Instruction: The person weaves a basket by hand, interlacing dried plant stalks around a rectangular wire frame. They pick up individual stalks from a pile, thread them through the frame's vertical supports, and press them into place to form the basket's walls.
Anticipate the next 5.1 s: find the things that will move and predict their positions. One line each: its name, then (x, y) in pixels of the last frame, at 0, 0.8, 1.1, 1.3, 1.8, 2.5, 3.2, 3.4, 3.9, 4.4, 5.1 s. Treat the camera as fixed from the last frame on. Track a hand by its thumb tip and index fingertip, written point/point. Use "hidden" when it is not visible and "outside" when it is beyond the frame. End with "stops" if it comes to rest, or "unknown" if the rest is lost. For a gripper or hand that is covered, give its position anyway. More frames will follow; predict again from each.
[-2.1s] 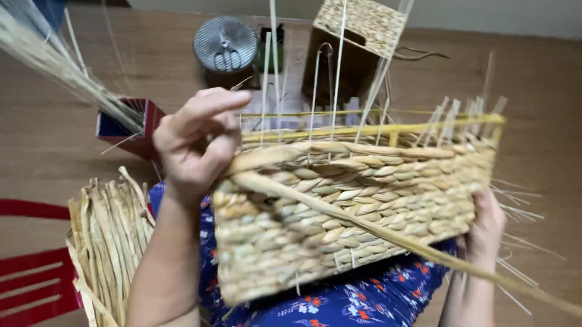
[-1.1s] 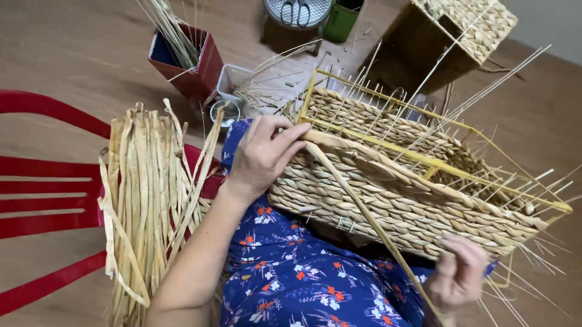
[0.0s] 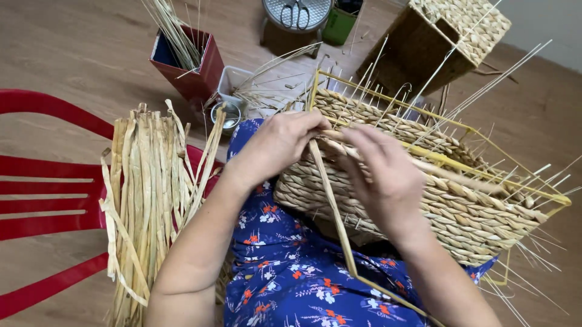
long dried plant stalk: (346, 245) (427, 166) (411, 205) (457, 201) (369, 168) (430, 205) (336, 150) (354, 164) (374, 187) (375, 160) (431, 137)
short dried plant stalk: (423, 167) (356, 153) (332, 148) (342, 222) (347, 196) (355, 207) (434, 132) (369, 147) (377, 157) (369, 158) (357, 159)
left hand: (316, 131)/(321, 120) (334, 139)/(337, 129) (319, 127)/(324, 123) (327, 128)/(325, 123) (334, 124)/(338, 122) (328, 134)/(334, 117) (341, 127)/(341, 127) (345, 131)/(346, 127) (332, 122)/(334, 116) (360, 155)/(364, 129) (354, 132)/(355, 128)
right hand: (342, 155)/(348, 131) (382, 155)/(375, 128) (346, 138)/(341, 123) (336, 160)/(330, 145) (377, 184)/(386, 174) (358, 214)/(347, 199) (349, 163)/(342, 157) (374, 160)/(387, 133) (390, 175)/(406, 170) (394, 177)/(402, 167) (386, 146)/(383, 143)

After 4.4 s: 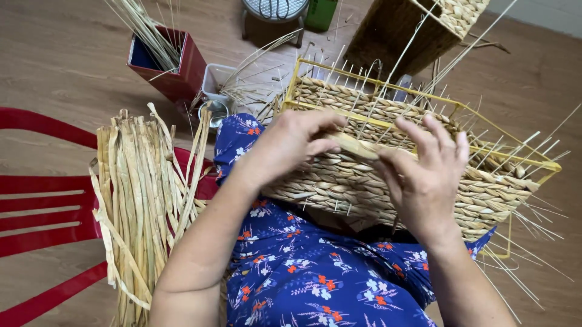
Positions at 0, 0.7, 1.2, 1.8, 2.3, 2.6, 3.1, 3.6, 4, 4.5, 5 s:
woven basket with yellow wire frame: (396, 162) (395, 159) (399, 155) (400, 155) (402, 155) (402, 153) (400, 150) stops
long dried plant stalk: (356, 148) (410, 119) (377, 148) (409, 155) (399, 209) (379, 213) (376, 190) (378, 163) (459, 164) (488, 164) (406, 154)
short dried plant stalk: (352, 146) (340, 149) (365, 187) (380, 172) (375, 148) (420, 146) (381, 145) (404, 150) (394, 174) (381, 201) (382, 180)
left hand: (339, 146)/(340, 118) (331, 123)/(332, 119) (346, 131)/(355, 124) (335, 127)/(332, 116) (343, 135)/(343, 129) (357, 133)/(355, 123) (352, 128)/(360, 119) (366, 149)/(374, 130) (367, 135)/(366, 125) (376, 131)/(373, 124) (380, 128)/(384, 128)
right hand: (375, 164)/(381, 153) (365, 133)/(362, 130) (387, 157)/(397, 150) (377, 192)/(369, 178) (359, 141)/(360, 120) (368, 153)/(359, 141) (389, 153)/(411, 154) (386, 177)/(393, 170) (394, 150)/(394, 123) (398, 161)/(384, 149) (413, 166)/(432, 169)

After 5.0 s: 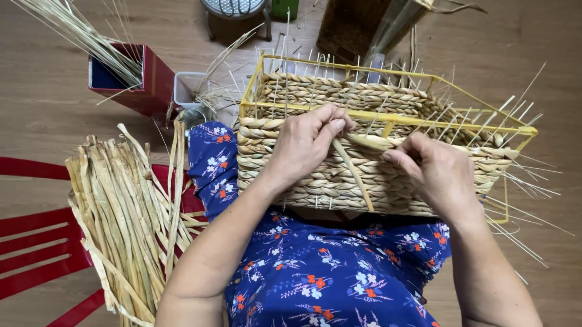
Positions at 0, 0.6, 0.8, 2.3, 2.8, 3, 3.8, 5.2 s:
long dried plant stalk: (377, 144) (425, 148) (386, 167) (381, 175) stops
short dried plant stalk: (355, 174) (363, 158) (395, 132) (375, 137) (372, 135) stops
left hand: (344, 122)/(349, 122) (351, 148)/(354, 122) (362, 143)/(359, 134) (350, 106)/(342, 103) (340, 85)/(335, 87) (340, 81)/(335, 85) (335, 62)/(338, 66) (312, 76)/(308, 73)
right hand: (387, 155)/(406, 154) (378, 169)/(382, 162) (400, 143)/(402, 117) (389, 144)/(412, 150) stops

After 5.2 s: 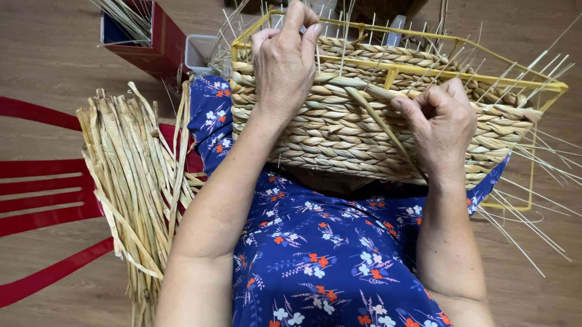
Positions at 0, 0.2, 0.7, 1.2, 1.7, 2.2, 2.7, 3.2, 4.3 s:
woven basket with yellow wire frame: (375, 102) (377, 101) (377, 102) (378, 103) (379, 102) (380, 103) (379, 102) (377, 107) (364, 118)
short dried plant stalk: (382, 93) (383, 93) (382, 95) (382, 95) (382, 95) (380, 96) (379, 95) (384, 99) (386, 115)
left hand: (316, 25)/(313, 21) (310, 20)/(307, 13) (305, 58)/(297, 43) (294, 36)/(293, 39) (290, 59)/(274, 41) (281, 30)/(279, 38) (270, 9)/(273, 7) (259, 12)/(257, 1) (137, 180)/(131, 184)
right hand: (396, 102)/(418, 112) (396, 101)/(419, 111) (396, 103)/(418, 111) (397, 104)/(418, 112) (398, 104)/(418, 112) (398, 106)/(416, 112) (398, 105)/(417, 112) (407, 102)/(419, 110) (436, 147)/(441, 143)

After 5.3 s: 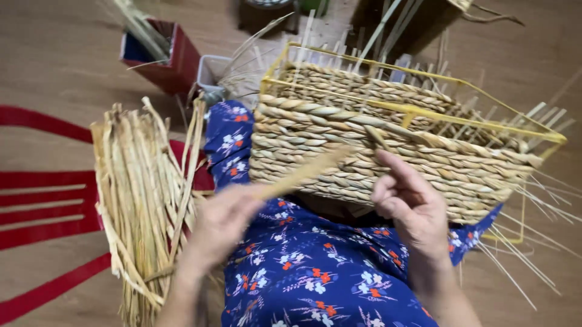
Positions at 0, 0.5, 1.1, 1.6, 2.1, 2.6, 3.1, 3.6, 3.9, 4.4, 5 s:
long dried plant stalk: (380, 144) (380, 144) (380, 144) (380, 144) (380, 144) (426, 130) (378, 83) (365, 85) (375, 100) (411, 90) (458, 76)
wide flat dried plant stalk: (264, 193) (477, 213) (482, 193) (486, 174) (487, 178) (442, 159) (450, 182) (453, 184) (450, 193) (459, 193) (444, 217)
left hand: (254, 200)/(259, 186) (382, 223)/(391, 200) (393, 126)/(397, 114) (369, 140)/(374, 133) (383, 118)/(380, 108) (398, 138)/(399, 124) (394, 141)/(394, 129) (392, 135)/(398, 119) (394, 138)/(398, 124) (407, 126)/(407, 119) (406, 130)/(406, 133)
right hand: (388, 198)/(388, 162) outside/(575, 223) (559, 207)/(558, 200) (400, 132)/(407, 119) (408, 137)/(419, 123) (440, 130)/(446, 125) (432, 125)/(416, 117) (394, 113)/(380, 112) (397, 121)/(382, 119) (432, 123)/(413, 118) (448, 111)/(435, 112)

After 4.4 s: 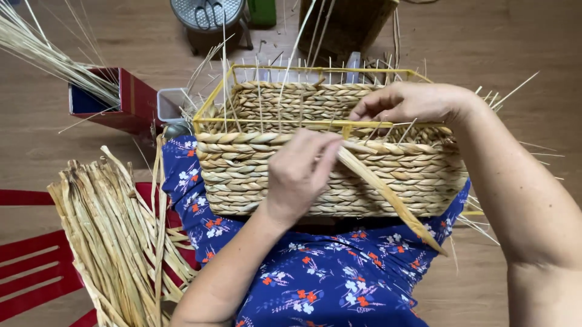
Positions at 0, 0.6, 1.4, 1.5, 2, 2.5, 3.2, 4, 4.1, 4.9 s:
long dried plant stalk: (348, 94) (392, 73) (362, 156) (363, 155) (379, 200) (415, 176) hidden hidden (361, 161) (409, 181)
wide flat dried plant stalk: (393, 198) (400, 215) (347, 155) (346, 155) (341, 159) (373, 193) (446, 152) (434, 131) (430, 133) (449, 158)
left hand: (334, 139)/(333, 133) (349, 136)/(351, 138) (353, 173)/(344, 171) (356, 179)/(350, 176) (385, 239)/(404, 233) (322, 153)/(331, 132) (350, 143)/(352, 130) (349, 142)/(353, 130) (359, 138)/(360, 129) (363, 131)/(366, 124)
right hand: (375, 123)/(357, 121) (388, 108)/(379, 110) (360, 173)/(364, 156) (362, 174)/(367, 149) (350, 182)/(347, 161) (396, 161)/(387, 152) (418, 160)/(419, 148) (384, 150)/(377, 136) (376, 163)/(371, 155) (439, 171)/(447, 148)

